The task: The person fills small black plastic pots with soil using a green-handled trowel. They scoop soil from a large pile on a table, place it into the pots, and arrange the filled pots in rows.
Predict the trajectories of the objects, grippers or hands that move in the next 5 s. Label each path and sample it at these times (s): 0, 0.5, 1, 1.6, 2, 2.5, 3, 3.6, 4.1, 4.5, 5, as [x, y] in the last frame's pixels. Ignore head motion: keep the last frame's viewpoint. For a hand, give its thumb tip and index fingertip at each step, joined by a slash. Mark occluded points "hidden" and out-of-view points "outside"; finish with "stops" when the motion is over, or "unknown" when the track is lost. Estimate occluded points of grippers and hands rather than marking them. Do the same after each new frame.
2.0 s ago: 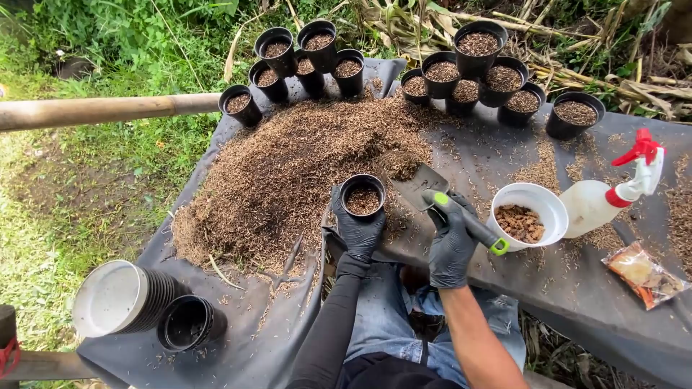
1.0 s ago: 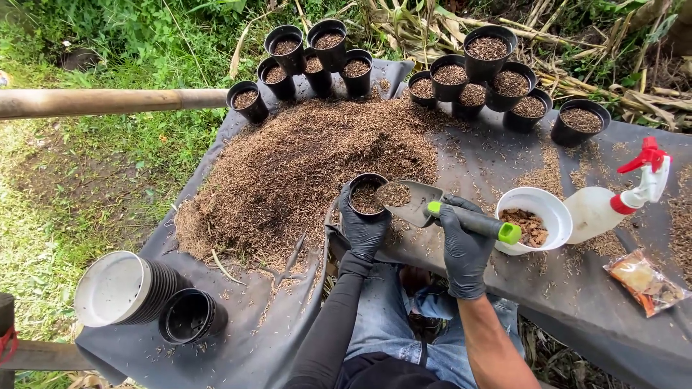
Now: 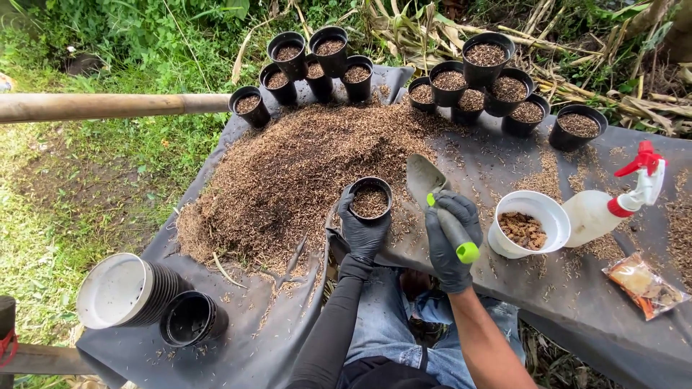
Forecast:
green-handled trowel: [436, 203] [445, 210] [436, 197] [432, 211] [432, 216] [434, 217] [438, 204] [426, 201] [441, 207] [433, 213] [421, 215]
left hand: [388, 211]/[352, 197] [383, 211]/[349, 197] [385, 212]/[348, 192] [388, 208]/[370, 178] [389, 205]/[362, 186] [383, 210]/[354, 190] [385, 211]/[348, 191] [385, 212]/[347, 191] [386, 207]/[358, 185] [387, 210]/[359, 188] [385, 209]/[360, 190]
right hand: [425, 204]/[436, 198] [437, 207]/[449, 205] [439, 195]/[448, 197] [438, 205]/[448, 201] [442, 211]/[452, 206] [435, 218]/[441, 214] [434, 195]/[449, 195] [420, 194]/[432, 192] [447, 203]/[460, 202] [441, 210]/[452, 206] [417, 216]/[428, 214]

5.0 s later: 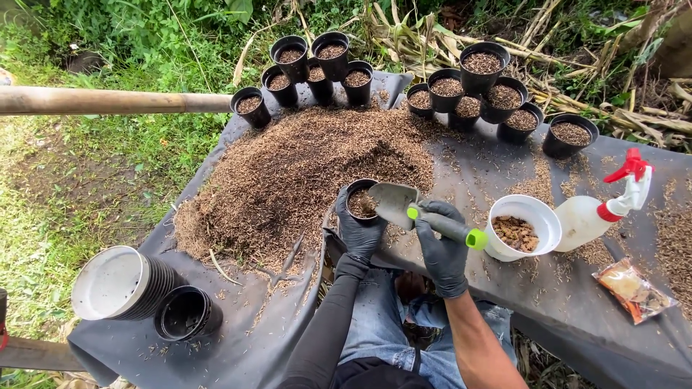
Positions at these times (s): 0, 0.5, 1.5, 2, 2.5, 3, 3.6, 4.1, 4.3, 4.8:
green-handled trowel: [417, 214] [419, 202] [426, 209] [429, 205] [421, 196] [434, 208] [434, 212] [429, 208] [430, 207] [432, 200]
right hand: [414, 215]/[424, 213] [414, 193]/[427, 195] [437, 210]/[446, 205] [428, 209]/[436, 206] [425, 192]/[434, 195] [444, 208]/[454, 209] [445, 209]/[454, 207] [437, 205]/[446, 200] [438, 207]/[449, 200] [430, 199]/[435, 201]

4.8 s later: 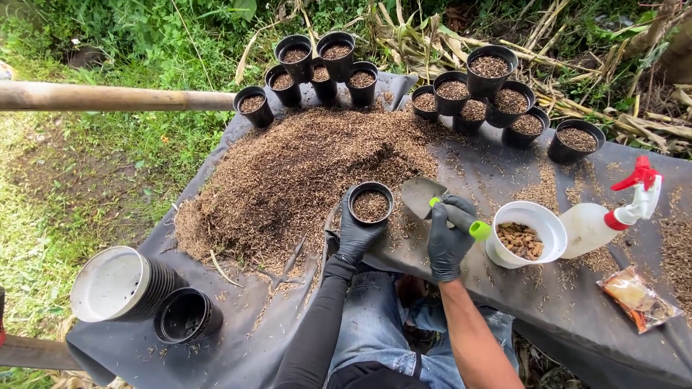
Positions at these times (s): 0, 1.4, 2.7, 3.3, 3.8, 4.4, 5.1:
green-handled trowel: [438, 205] [436, 219] [440, 204] [436, 211] [436, 217] [430, 205] [423, 198]
right hand: [436, 204]/[441, 207] [445, 218]/[456, 214] [440, 206]/[455, 204] [428, 221]/[428, 212] [447, 235]/[439, 211] [453, 223]/[440, 199] [429, 216]/[430, 195]

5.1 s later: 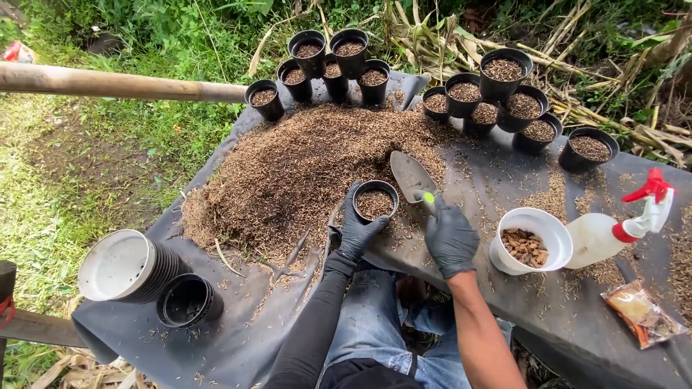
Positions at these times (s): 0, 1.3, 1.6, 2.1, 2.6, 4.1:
green-handled trowel: [428, 199] [419, 198] [434, 202] [436, 206] [428, 211] [381, 164]
black plastic pot with soil: [375, 203] [383, 209] [386, 206] [379, 205] [377, 205] [251, 54]
left hand: [387, 218]/[358, 182] [397, 228]/[373, 184] [401, 233]/[363, 179] [401, 222]/[366, 182] [395, 222]/[368, 185] [272, 65]/[235, 36]
right hand: [433, 218]/[436, 196] [425, 222]/[428, 200] [440, 229]/[447, 204] [455, 233]/[447, 203] [443, 237]/[436, 212] [386, 182]/[388, 156]

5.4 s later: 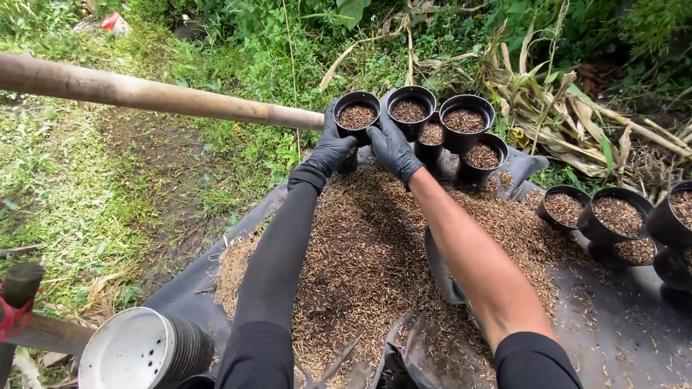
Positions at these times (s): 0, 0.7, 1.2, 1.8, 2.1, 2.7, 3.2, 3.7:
green-handled trowel: [446, 279] [446, 279] [472, 273] [579, 378] [562, 361] [577, 312] [585, 305] [576, 327]
black plastic pot with soil: [357, 117] [363, 118] [373, 117] stops
left hand: [364, 137]/[346, 103] [354, 142]/[331, 111] [463, 256]/[466, 234] [473, 338]/[481, 310] [462, 324]/[462, 304] [459, 323]/[461, 305] stops
right hand: [365, 125]/[372, 100] [376, 147]/[382, 120] [495, 308]/[516, 282] outside outside [568, 371]/[593, 344] [565, 349]/[598, 331] outside/[595, 362]

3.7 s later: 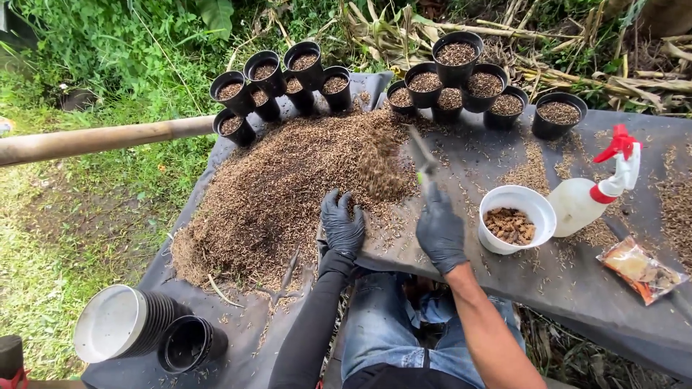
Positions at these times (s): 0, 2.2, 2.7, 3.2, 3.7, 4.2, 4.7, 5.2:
green-handled trowel: [425, 171] [421, 189] stops
empty black plastic pot: [188, 344] [188, 344] [188, 344] [188, 344] [188, 344] [188, 344] [185, 344] [167, 351]
left hand: [355, 208]/[350, 195] [354, 211]/[349, 199] [353, 211]/[349, 200] [353, 211]/[348, 198] [346, 210]/[348, 196] [300, 256]/[277, 242] [210, 328]/[142, 358] [180, 340]/[111, 384]

